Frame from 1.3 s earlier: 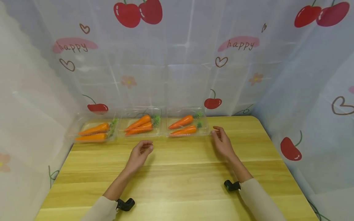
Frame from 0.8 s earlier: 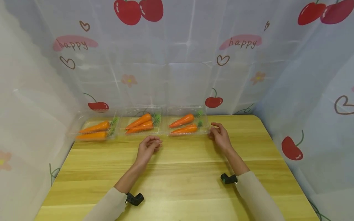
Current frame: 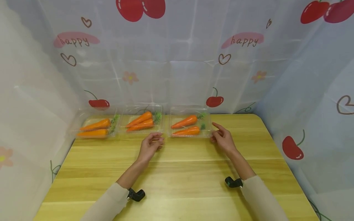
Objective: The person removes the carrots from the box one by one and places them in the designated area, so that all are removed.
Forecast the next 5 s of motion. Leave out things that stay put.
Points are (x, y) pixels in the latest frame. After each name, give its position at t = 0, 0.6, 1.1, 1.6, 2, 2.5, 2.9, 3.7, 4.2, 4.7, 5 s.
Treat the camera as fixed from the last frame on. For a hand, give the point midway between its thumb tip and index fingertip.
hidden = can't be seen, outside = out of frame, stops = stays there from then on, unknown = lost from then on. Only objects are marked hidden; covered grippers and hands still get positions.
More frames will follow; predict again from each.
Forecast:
clear plastic clamshell box: (189, 125) (190, 129) (191, 131) (191, 137) (192, 143) (193, 148) (192, 149) (191, 151) stops
orange carrot with green top: (187, 121) (187, 126) (188, 129) (188, 134) (189, 139) (189, 144) (189, 144) (189, 146) (188, 148) stops
orange carrot with green top: (189, 131) (189, 136) (190, 139) (189, 145) (190, 152) (191, 157) (191, 157) (190, 160) stops
left hand: (164, 137) (170, 136) (170, 140) (169, 147) (170, 156) (171, 159) (172, 162) (169, 167) stops
right hand: (214, 127) (215, 131) (216, 135) (217, 142) (219, 147) (220, 154) (220, 154) (220, 162) (219, 165) stops

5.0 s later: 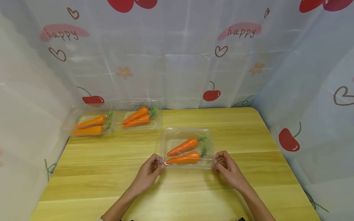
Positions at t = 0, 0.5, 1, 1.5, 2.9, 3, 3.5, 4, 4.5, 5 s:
clear plastic clamshell box: (188, 149) (188, 147) (187, 146) (187, 144) (188, 140) stops
left hand: (166, 165) (164, 157) (164, 154) (162, 141) (163, 111) (164, 110) (163, 105) (165, 109) (167, 112) (167, 119)
right hand: (216, 160) (218, 149) (218, 145) (217, 145) (214, 115) (213, 114) (209, 111) (208, 113) (209, 113) (210, 115)

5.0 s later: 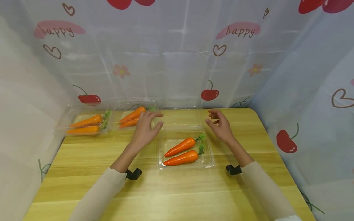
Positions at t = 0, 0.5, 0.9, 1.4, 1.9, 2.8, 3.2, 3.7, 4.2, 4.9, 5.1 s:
orange carrot with green top: (184, 145) (184, 145) (182, 145) (182, 146) (184, 146) (205, 129) (222, 121) (238, 122) (248, 119) (256, 119) (256, 118)
left hand: (165, 119) (161, 135) (162, 143) (163, 145) stops
right hand: (208, 116) (191, 135) (185, 144) (187, 146) (188, 146) (208, 132) (224, 124) (241, 123) (250, 122) (260, 122) (262, 121)

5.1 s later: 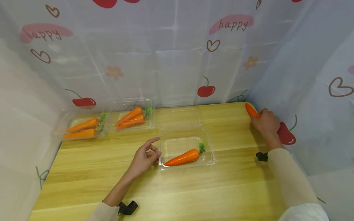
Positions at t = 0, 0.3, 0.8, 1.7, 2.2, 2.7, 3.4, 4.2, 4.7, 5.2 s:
orange carrot with green top: (185, 157) (185, 157) (185, 157) (185, 157) (185, 157) (185, 157) (184, 158) (191, 137) (209, 125) (233, 115)
right hand: (261, 116) (256, 117) (253, 116) (247, 113) (208, 128) (190, 154) (188, 158) (195, 139) (212, 126) (234, 115)

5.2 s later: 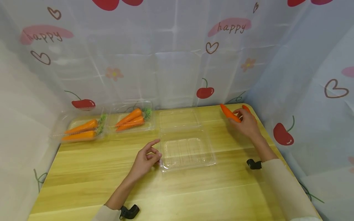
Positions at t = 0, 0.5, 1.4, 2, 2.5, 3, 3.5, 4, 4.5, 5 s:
orange carrot with green top: (232, 115) (243, 114) (242, 113) (241, 118) stops
left hand: (162, 147) (162, 147) (162, 146) (162, 144) (163, 143) (145, 140) (109, 129) (111, 130) (112, 130) (113, 131)
right hand: (233, 116) (245, 115) (247, 116) (238, 115) (207, 116) (175, 120) (160, 119) (155, 120) stops

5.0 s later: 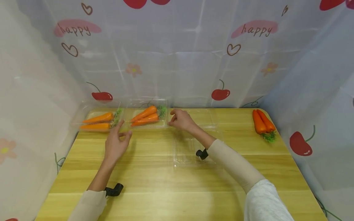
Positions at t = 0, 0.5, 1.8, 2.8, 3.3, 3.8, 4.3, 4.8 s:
clear plastic clamshell box with two carrots: (147, 114) (147, 117) (144, 131) (145, 132) (145, 131) (145, 132) (144, 135) (142, 136)
left hand: (129, 126) (129, 129) (123, 142) (123, 144) (125, 145) (123, 144) (121, 145) (117, 144)
right hand: (171, 119) (171, 121) (169, 132) (169, 138) (169, 137) (170, 138) (170, 150) (168, 152)

